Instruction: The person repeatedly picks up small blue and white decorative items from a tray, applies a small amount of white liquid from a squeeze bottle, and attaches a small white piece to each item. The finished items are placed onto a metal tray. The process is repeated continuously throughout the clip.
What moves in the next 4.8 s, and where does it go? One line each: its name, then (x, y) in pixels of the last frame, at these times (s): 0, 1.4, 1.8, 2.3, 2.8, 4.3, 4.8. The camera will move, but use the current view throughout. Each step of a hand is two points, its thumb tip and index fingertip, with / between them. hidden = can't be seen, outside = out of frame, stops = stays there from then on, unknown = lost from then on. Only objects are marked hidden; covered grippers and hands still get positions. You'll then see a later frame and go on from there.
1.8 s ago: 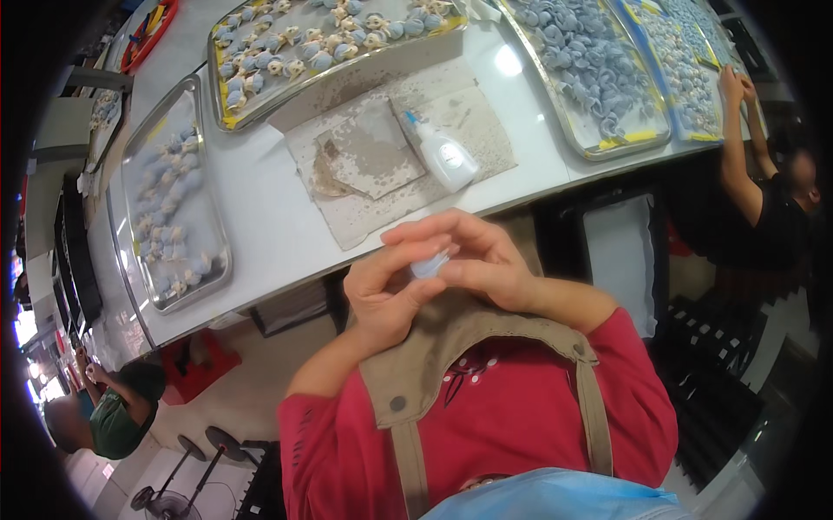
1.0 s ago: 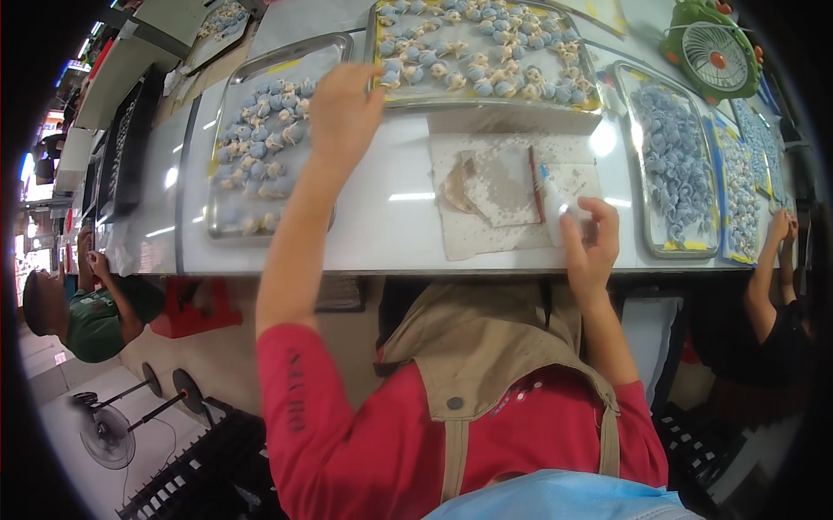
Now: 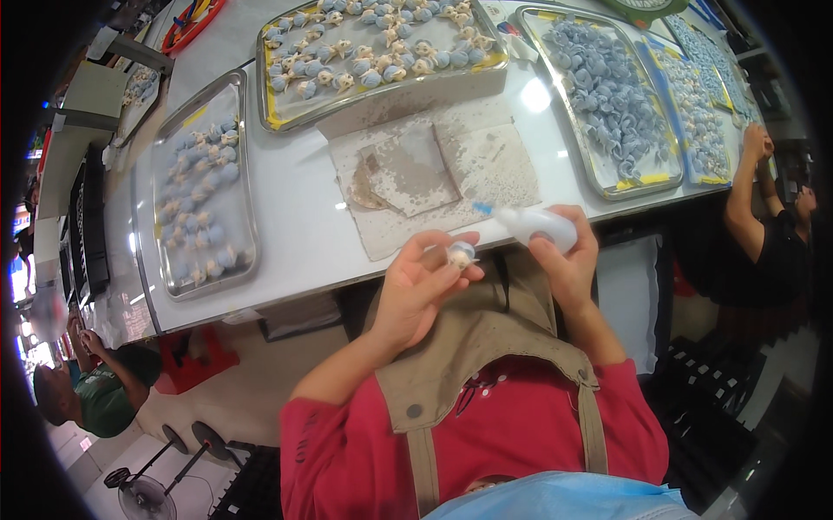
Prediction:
white squeeze glue bottle with blue tip: (538, 227) (537, 266) (535, 260) (478, 162) (483, 154) stops
small blue and cream figurine head: (461, 255) (450, 259) (446, 258) (441, 253) (459, 257) (451, 272) (465, 284)
small light blue cap piece: hidden hidden hidden hidden (599, 132) (455, 269) (465, 285)
left hand: (454, 267)/(450, 234) (452, 274)/(444, 244) (446, 270)/(437, 242) (441, 268)/(431, 234) (458, 271)/(452, 237) (455, 284)/(454, 251) (463, 303)/(466, 266)
right hand: (531, 242)/(543, 216) (521, 269)/(547, 254) (521, 263)/(546, 248) (497, 157)/(502, 152) (600, 140)/(605, 124) (479, 277)/(478, 261) (470, 301)/(446, 257)

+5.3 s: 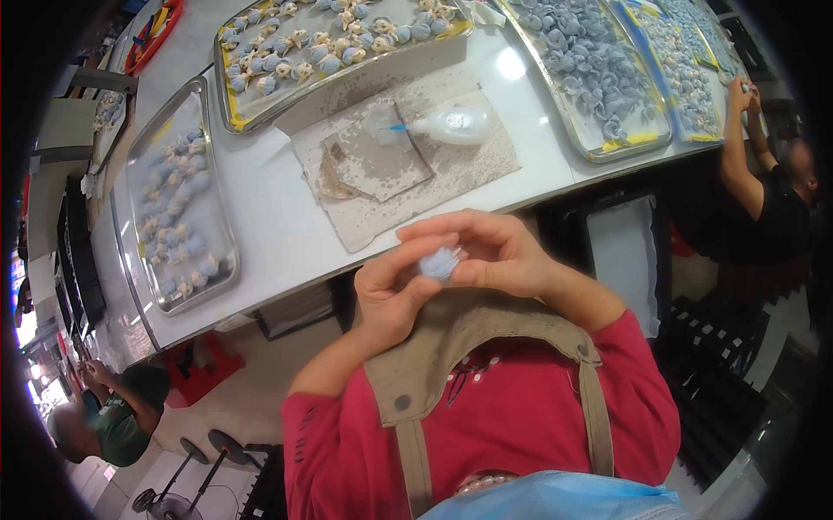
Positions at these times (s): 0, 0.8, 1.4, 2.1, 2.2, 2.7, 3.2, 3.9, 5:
white squeeze glue bottle with blue tip: (454, 126) (454, 126) (454, 126) (513, 199) (525, 221) (508, 250) (517, 242) (513, 205) (460, 119)
small blue and cream figurine head: (439, 264) (281, 218) hidden hidden hidden hidden hidden hidden hidden
small light blue cap piece: (437, 265) (280, 216) hidden hidden hidden hidden hidden hidden hidden
small blue and cream figurine head: hidden hidden (270, 80) (427, 234) (426, 240) (425, 246) (425, 243) (416, 240) (448, 235)
left hand: (437, 286)/(437, 243) (297, 217)/(272, 202) (279, 81)/(276, 64) (433, 250)/(424, 215) (434, 255)/(424, 221) (435, 261)/(423, 228) (433, 261)/(420, 230) (422, 253)/(411, 224) (455, 251)/(448, 214)
right hand: (457, 281)/(418, 233) (473, 184)/(464, 158) (505, 137)/(502, 118) (507, 214)/(520, 184) (518, 236)/(536, 202) (499, 262)/(522, 227) (502, 252)/(529, 224) (509, 201)/(526, 175) (496, 186)/(495, 171)

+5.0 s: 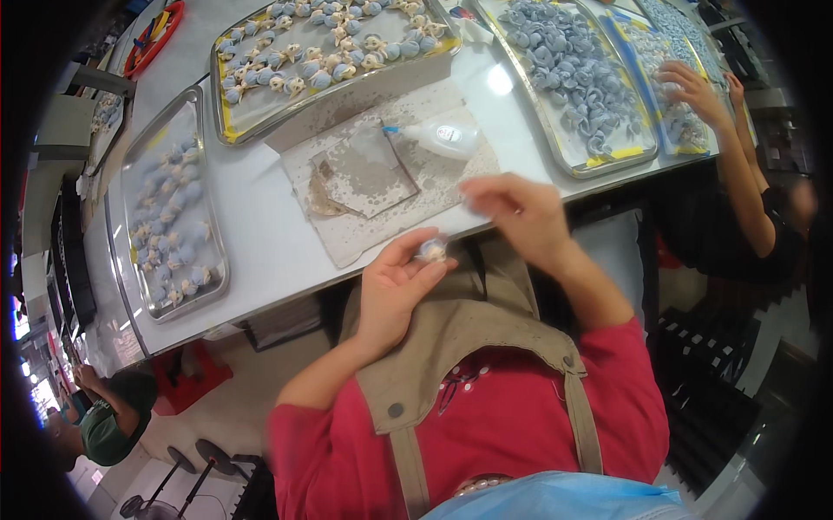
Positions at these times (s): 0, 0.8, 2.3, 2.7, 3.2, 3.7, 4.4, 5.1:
white squeeze glue bottle with blue tip: (445, 138) (445, 138) (445, 138) (445, 138) (445, 138) (445, 138) (445, 144) (498, 259)
small blue and cream figurine head: (432, 251) (417, 254) (428, 278) (426, 283) (423, 285) hidden hidden hidden
small light blue cap piece: (469, 199) (419, 250) (428, 279) (426, 285) (423, 286) hidden hidden hidden
small blue and cream figurine head: hidden hidden hidden hidden hidden hidden (303, 161) (412, 257)
left hand: (439, 266)/(433, 230) (424, 271)/(418, 232) (428, 296)/(429, 262) (430, 300)/(432, 269) (419, 295)/(420, 268) (203, 177)/(198, 161) (311, 173)/(304, 138) (424, 271)/(414, 233)
right hand: (479, 202)/(478, 188) (443, 259)/(439, 244) (432, 295)/(406, 252) (428, 298)/(408, 263) (427, 291)/(401, 255) (474, 147)/(478, 132) (443, 159)/(457, 129) (492, 263)/(516, 234)

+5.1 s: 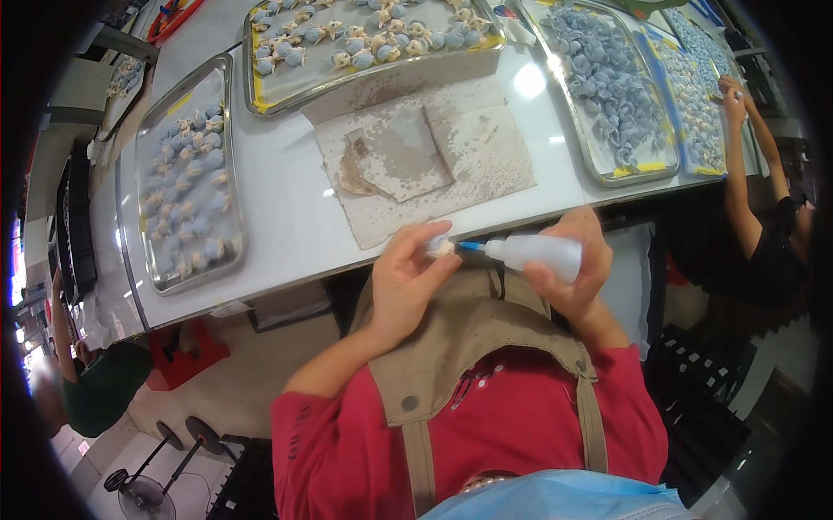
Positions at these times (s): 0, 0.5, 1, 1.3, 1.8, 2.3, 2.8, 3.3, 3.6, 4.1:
white squeeze glue bottle with blue tip: (538, 255) (526, 256) (535, 246) (535, 244) (534, 202) (486, 126) stops
small light blue cap piece: hidden hidden hidden hidden hidden hidden hidden hidden (625, 129) (517, 216)
right hand: (525, 260)/(551, 233) (507, 260)/(536, 242) (520, 250)/(543, 230) (519, 247)/(542, 230) (523, 196)/(536, 184) (600, 153)/(604, 146) (603, 124)/(609, 114) (616, 119)/(619, 115) (610, 120)/(611, 117) (518, 227)/(505, 200)

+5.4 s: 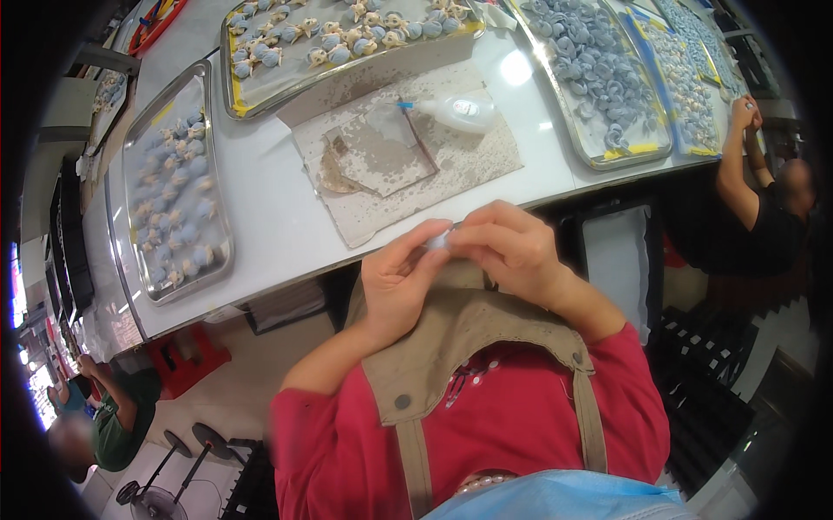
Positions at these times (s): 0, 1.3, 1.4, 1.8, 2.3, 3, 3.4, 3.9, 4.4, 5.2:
small blue and cream figurine head: (437, 242) (451, 261) (447, 251) (445, 220) (437, 215) (432, 231) (430, 225) (433, 238) (426, 234) hidden
small light blue cap piece: (441, 239) (451, 263) (447, 251) (442, 215) (435, 209) (432, 228) (428, 221) (432, 237) (426, 234) hidden
left hand: (442, 256)/(443, 224) (454, 280)/(453, 241) (450, 265)/(449, 230) (440, 227)/(438, 192) (425, 223)/(433, 193) (440, 246)/(430, 200) (443, 244)/(435, 212) (438, 253)/(428, 202) (423, 249)/(417, 211) (289, 51)/(277, 43)
right hand: (465, 251)/(461, 234) (456, 278)/(435, 235) (453, 263)/(434, 227) (460, 205)/(442, 222) (457, 214)/(446, 228) (446, 231)/(430, 220) (447, 219)/(434, 236) (447, 252)/(428, 222) (437, 250)/(420, 211) (488, 162)/(484, 151)

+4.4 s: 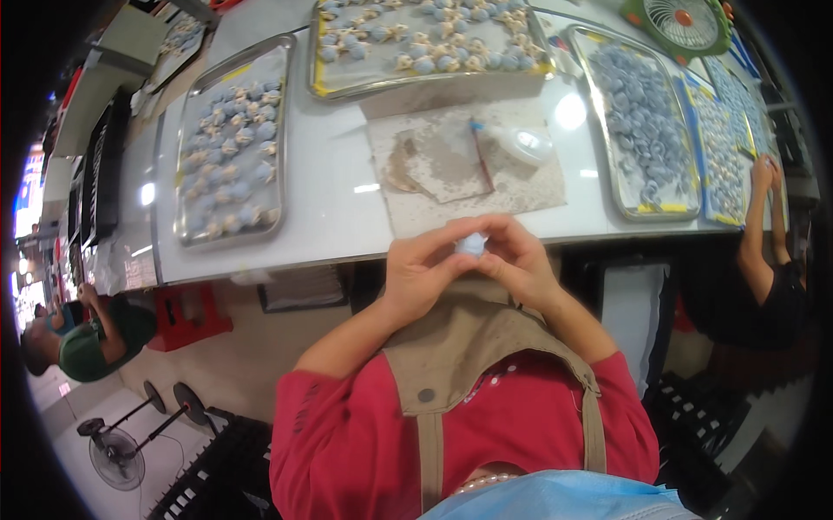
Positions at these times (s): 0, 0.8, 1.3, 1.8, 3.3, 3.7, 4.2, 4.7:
white squeeze glue bottle with blue tip: (522, 143) (522, 143) (519, 143) (562, 246) (558, 263) (555, 260) (519, 155) (524, 147)
small blue and cream figurine head: hidden hidden (402, 156) (474, 244) (466, 246) (466, 245) (466, 240) (483, 245)
left hand: (466, 257)/(468, 222) (373, 49)/(363, 39) (417, 169)/(406, 124) (478, 262)/(473, 227) (471, 261)/(462, 229) (469, 258)/(460, 229) (465, 251)/(457, 221) (481, 261)/(477, 227)
right hand: (478, 261)/(470, 222) (535, 193)/(533, 183) (527, 155)/(542, 131) (554, 249)/(570, 231) (541, 267)/(567, 254) (541, 264)/(567, 249) (530, 158)/(538, 152) (629, 172)/(631, 161)

